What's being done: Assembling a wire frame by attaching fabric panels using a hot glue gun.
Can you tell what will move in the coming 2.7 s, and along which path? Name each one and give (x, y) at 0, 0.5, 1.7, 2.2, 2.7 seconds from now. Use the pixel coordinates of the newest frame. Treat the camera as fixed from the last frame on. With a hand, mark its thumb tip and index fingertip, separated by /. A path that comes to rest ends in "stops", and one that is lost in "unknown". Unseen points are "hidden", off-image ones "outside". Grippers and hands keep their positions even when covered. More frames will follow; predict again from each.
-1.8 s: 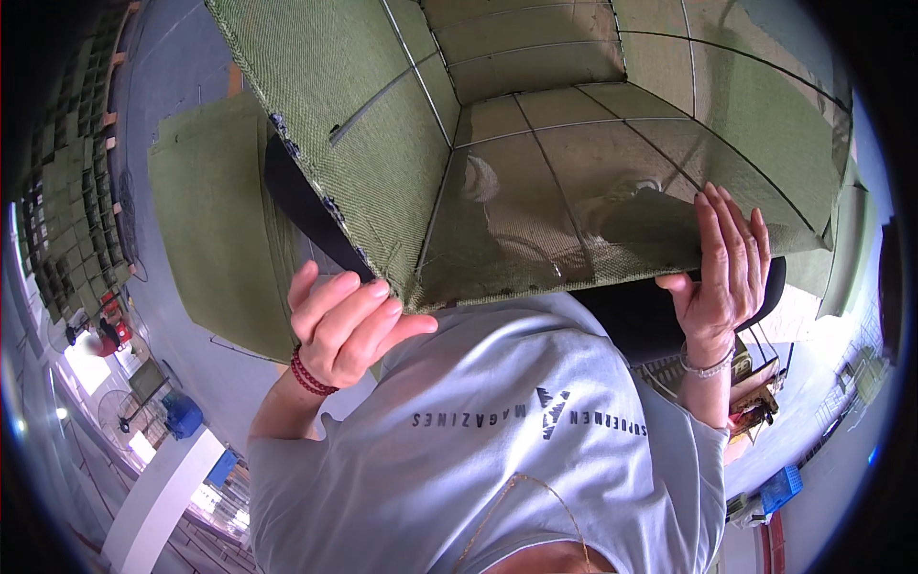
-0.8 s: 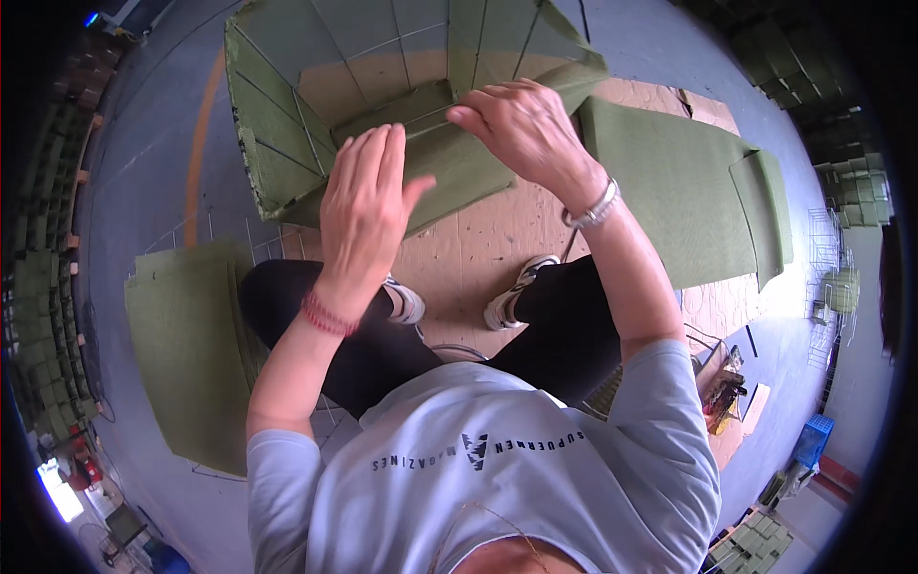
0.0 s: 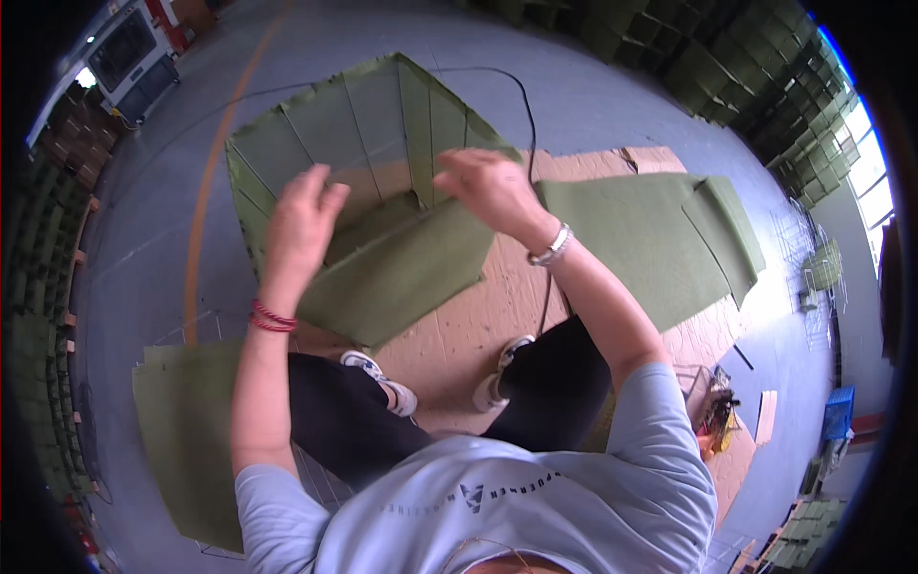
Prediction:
green fabric-covered wire frame basket: (376, 201) (361, 198) (473, 215) (454, 182) hidden
orange hot glue gun: (721, 428) (721, 428) hidden hidden (691, 451)
left hand: (337, 185)/(317, 174) (232, 165)/(227, 175) (407, 19)/(396, 25) (420, 26)/(419, 16) unknown
right hand: (449, 174)/(456, 159) (471, 127)/(480, 135) (559, 285)/(556, 281) (614, 321)/(644, 299) (683, 442)/(674, 455)

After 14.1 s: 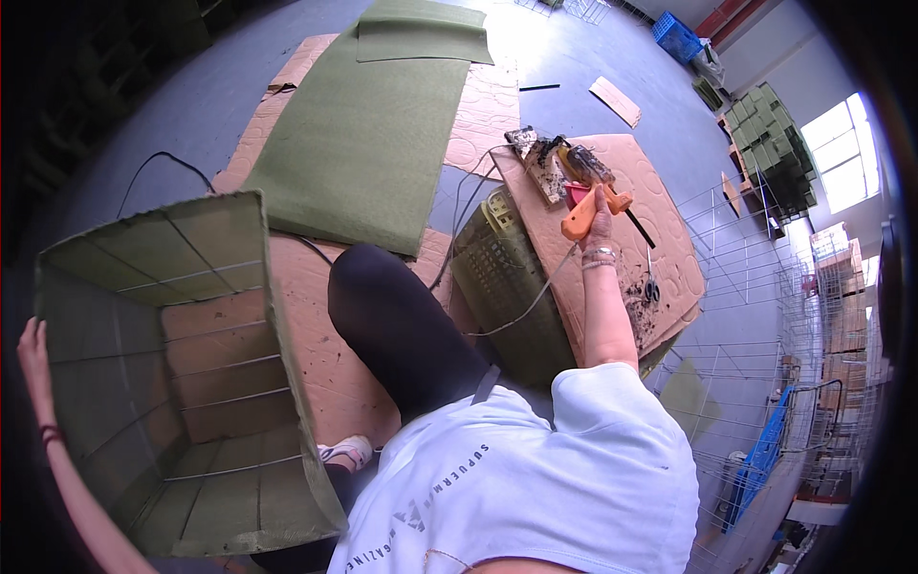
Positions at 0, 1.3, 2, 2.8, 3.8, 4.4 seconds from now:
green fabric-covered wire frame basket: (186, 380) hidden (192, 352) (161, 422) (152, 432) (155, 436)
orange hot glue gun: (591, 211) (566, 207) stops
right hand: (594, 185)/(588, 184) (679, 335)/(682, 344) (640, 406)/(628, 410) (462, 131)/(455, 120) (271, 498)/(242, 507) (290, 441)/(284, 432)

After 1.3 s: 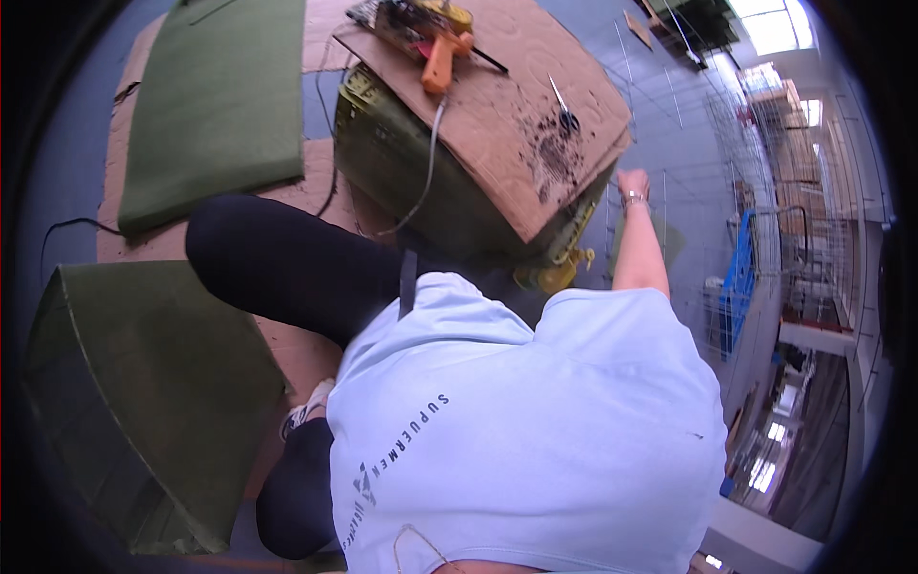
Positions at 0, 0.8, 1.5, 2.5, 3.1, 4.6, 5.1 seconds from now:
green fabric-covered wire frame basket: hidden (150, 391) (140, 481) (140, 496) (144, 498) (137, 479) (123, 457)
right hand: (615, 166)/(621, 175) (597, 248)/(585, 255) (284, 31)/(274, 24) (256, 497)/(239, 520) (238, 431)/(226, 426) (187, 395)/(155, 396) (62, 314)/(50, 303)

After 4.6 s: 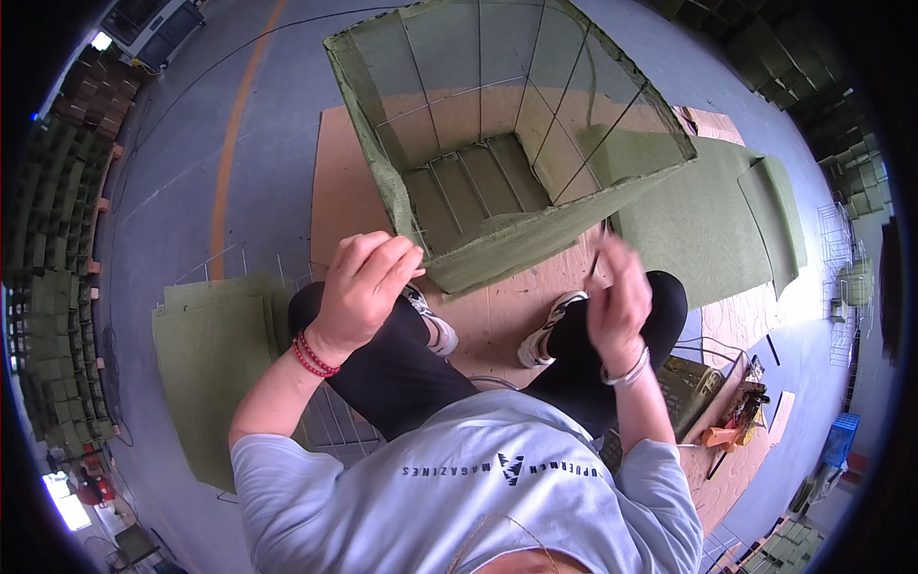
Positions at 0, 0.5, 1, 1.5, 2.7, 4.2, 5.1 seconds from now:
green fabric-covered wire frame basket: (502, 143) (513, 127) (533, 153) (526, 149) (525, 141) (556, 133) (504, 157)
left hand: (407, 268)/(417, 246) (503, 281)/(496, 267) (460, 234)/(473, 219) (512, 251)/(533, 233) (507, 226)/(500, 219) (540, 281)/(533, 264) (460, 269)/(461, 250)
right hand: (583, 269)/(602, 240) (674, 137)/(660, 100) (624, 260)/(624, 241) (535, 275)/(545, 245) (525, 270)/(541, 266) (540, 265)/(576, 263) (539, 261)/(535, 213)

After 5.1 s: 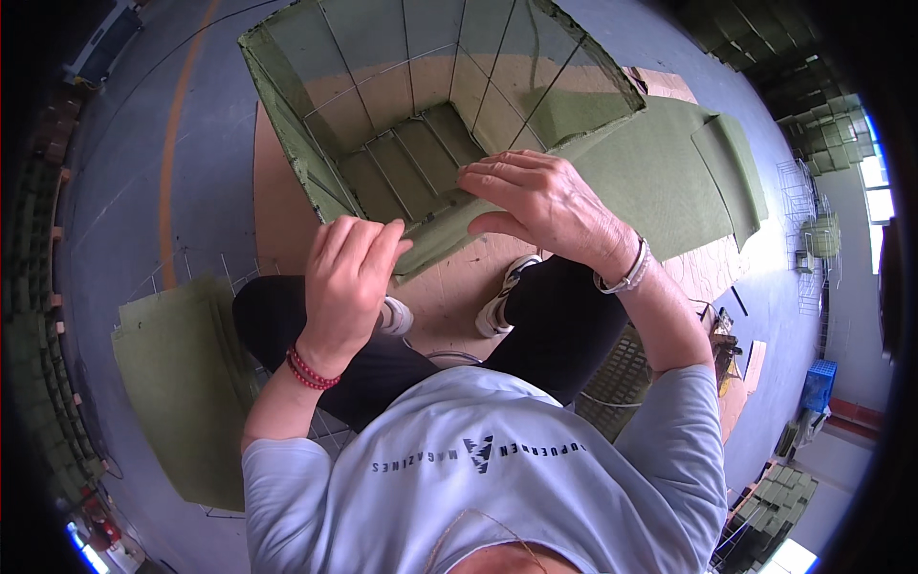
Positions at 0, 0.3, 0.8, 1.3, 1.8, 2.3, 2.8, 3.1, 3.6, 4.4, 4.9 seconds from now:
green fabric-covered wire frame basket: (430, 122) (435, 127) (436, 125) (435, 125) (435, 124) (443, 118) (435, 124) (437, 123) (442, 125) (442, 146) (436, 154)
left hand: (394, 246)/(392, 226) (397, 244)/(393, 231) (415, 229)/(413, 218) (404, 261)/(370, 199) (449, 262)/(404, 180) (413, 243)/(399, 182) (442, 261)/(396, 167) (489, 230)/(445, 132) (463, 154)/(421, 134) (456, 243)/(394, 209) (456, 252)/(405, 213)
right hand: (477, 228)/(468, 178) (473, 224)/(466, 183) (461, 217)/(456, 198) (402, 273)/(404, 201) (444, 251)/(433, 181) (446, 235)/(423, 175) (451, 226)/(445, 172) (486, 214)/(492, 136) (483, 209)/(483, 133) (432, 261)/(435, 197) (460, 240)/(449, 181)

